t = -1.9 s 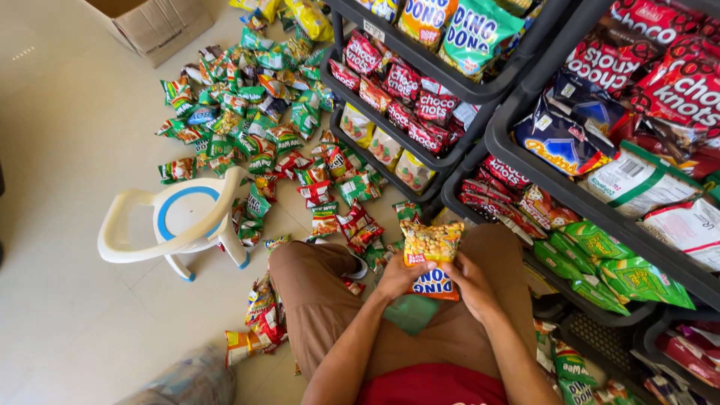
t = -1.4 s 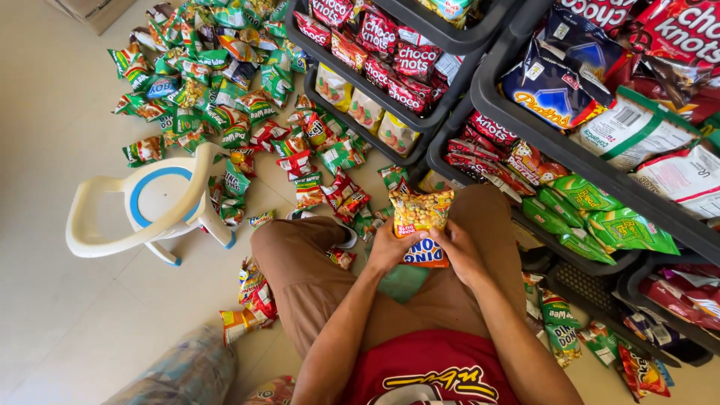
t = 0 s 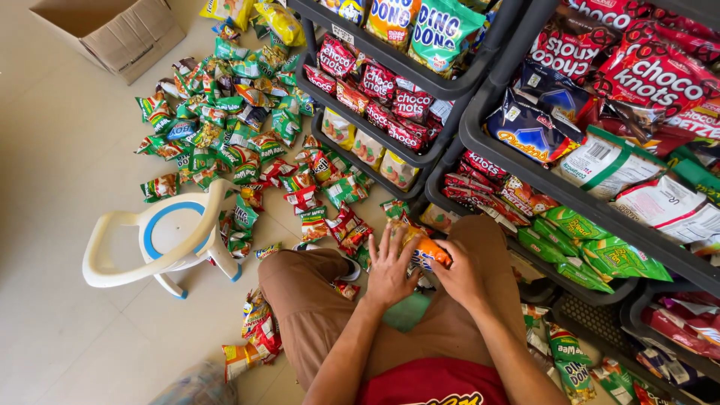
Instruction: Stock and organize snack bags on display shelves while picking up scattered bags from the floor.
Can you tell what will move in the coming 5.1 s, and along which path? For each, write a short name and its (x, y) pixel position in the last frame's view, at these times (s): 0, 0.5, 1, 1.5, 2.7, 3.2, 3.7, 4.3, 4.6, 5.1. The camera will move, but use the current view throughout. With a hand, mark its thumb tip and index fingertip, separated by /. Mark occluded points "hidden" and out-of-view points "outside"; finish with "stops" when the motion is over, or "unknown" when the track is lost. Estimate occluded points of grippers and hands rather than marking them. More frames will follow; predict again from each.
orange Ding Dong snack bag: (423, 247) (430, 260) (459, 234) (701, 117) outside outside hidden hidden hidden hidden
left hand: (415, 274)/(417, 236) (438, 278)/(417, 247) (455, 250)/(444, 216) (660, 150)/(687, 71) outside outside (565, 110)/(583, 66) (299, 310)/(298, 315) (324, 320)/(320, 327) (291, 297)/(287, 303)
right hand: (430, 259)/(435, 241) (436, 256)/(432, 238) (478, 243)/(477, 217) (699, 162)/outside outside unknown

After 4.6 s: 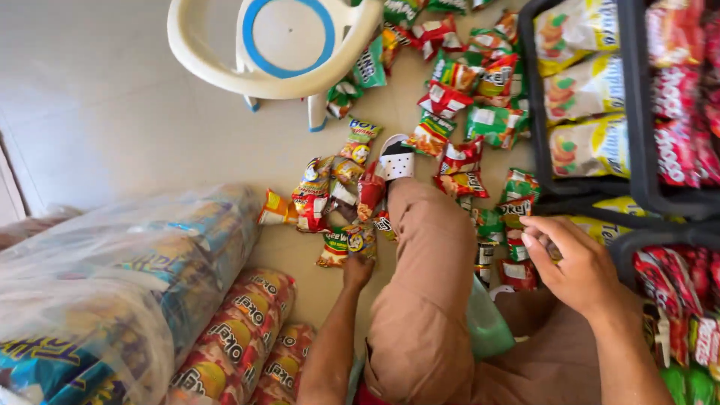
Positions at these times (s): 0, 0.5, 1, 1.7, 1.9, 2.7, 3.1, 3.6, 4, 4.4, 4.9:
lime-green Boy Bawang Cornick bag: (341, 205) (341, 205) (341, 205) (336, 215) (332, 213) (336, 214) (377, 235) (486, 286) (512, 296) (510, 291) (533, 316)
left hand: (372, 257)/(364, 256) (358, 211)/(349, 211) (351, 206)/(341, 206) (337, 216)/(341, 219) (335, 213)/(325, 214) (321, 218)/(333, 207) (360, 205)/(381, 205) (430, 243)/(459, 234) (513, 330)/(482, 269) (510, 311)/(498, 271) (523, 314)/(512, 279)
right hand: (529, 238)/(529, 217) (421, 161)/(420, 154) (426, 186)/(427, 183) (439, 224)/(439, 223) (442, 225)/(440, 226) (442, 219)/(438, 212) (412, 254)/(401, 211) (496, 306)/(503, 271) unknown

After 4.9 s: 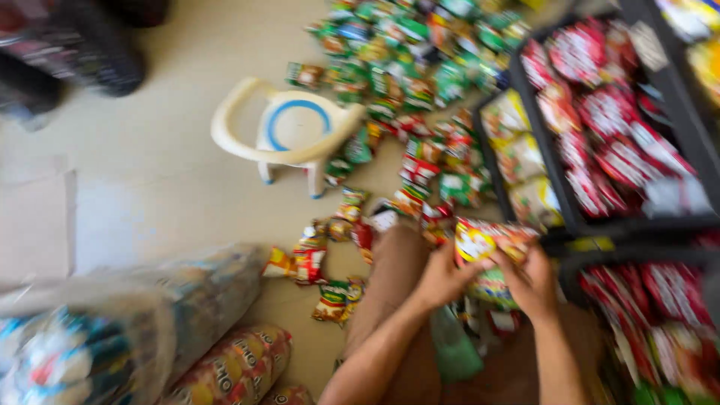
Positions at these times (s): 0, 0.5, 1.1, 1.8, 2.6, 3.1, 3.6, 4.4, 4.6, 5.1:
lime-green Boy Bawang Cornick bag: (493, 259) (508, 276) (495, 267) outside hidden hidden hidden hidden hidden hidden
left hand: (488, 264)/(479, 244) (507, 280)/(504, 255) (465, 243)/(470, 234) (698, 370)/(719, 274) unknown
right hand: (497, 252)/(502, 237) (529, 262)/(520, 253) (562, 298)/(557, 278) outside unknown

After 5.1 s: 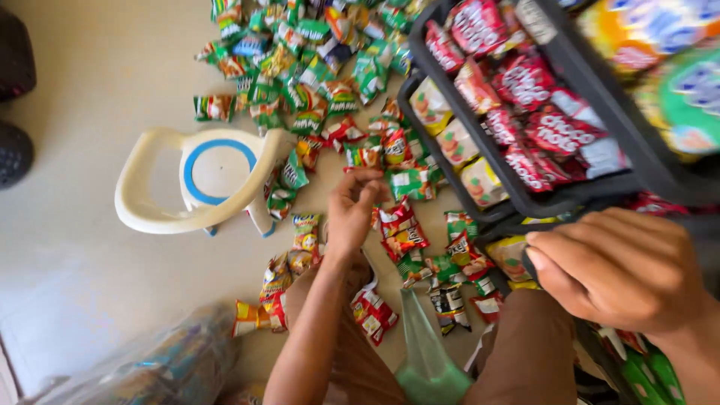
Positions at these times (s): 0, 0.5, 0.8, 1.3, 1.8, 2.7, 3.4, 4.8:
green Ding Dong snack bag: (292, 171) (292, 171) (292, 171) (292, 171) (320, 158) (323, 185) (356, 275) outside
left hand: (373, 181)/(378, 174) (318, 203)/(318, 204) (312, 206)/(313, 206) (317, 184)/(316, 182) (310, 177)/(323, 176) (337, 196)/(330, 188) (374, 254)/(369, 235) (488, 338)/(503, 338)
right hand: (538, 242)/(545, 231) (395, 148)/(395, 144) (345, 157)/(345, 153) (305, 165)/(303, 144) (351, 165)/(348, 171) (347, 194)/(350, 183) (392, 293)/(393, 263) outside/(536, 389)

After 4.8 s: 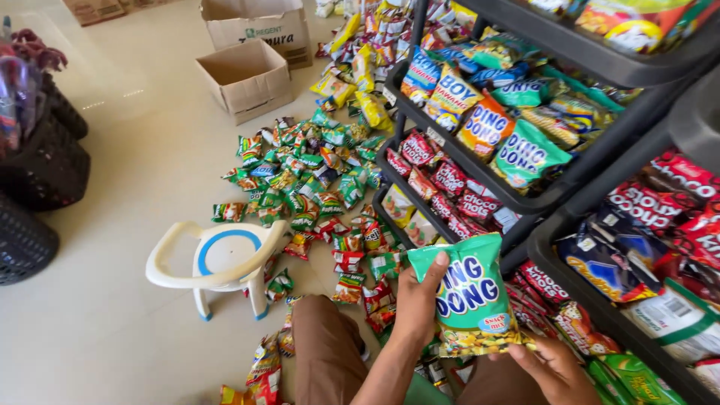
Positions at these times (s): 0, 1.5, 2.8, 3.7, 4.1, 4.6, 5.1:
green Ding Dong snack bag: (469, 295) (397, 288) (429, 296) (552, 313) outside hidden outside
left hand: (441, 258)/(453, 266) (385, 287)/(383, 269) (425, 310)/(412, 279) (558, 370)/(533, 288) outside outside outside
right hand: (515, 349)/(498, 342) (420, 278)/(416, 260) (461, 276)/(449, 270) (575, 348)/(578, 308) outside unknown

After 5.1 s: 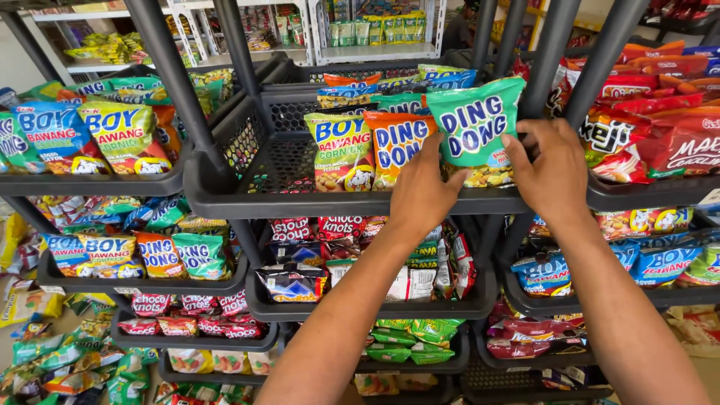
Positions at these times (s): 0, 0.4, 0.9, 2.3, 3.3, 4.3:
green Ding Dong snack bag: (477, 132) (477, 131) (471, 136) (485, 156) hidden hidden
left hand: (467, 170)/(443, 135) (463, 172)/(438, 125) (457, 184)/(437, 138) (437, 247)/(436, 221) outside outside
right hand: (507, 138)/(519, 129) (494, 168)/(513, 142) (485, 172)/(486, 152) (475, 215)/(485, 181) (174, 349)/(162, 348) outside

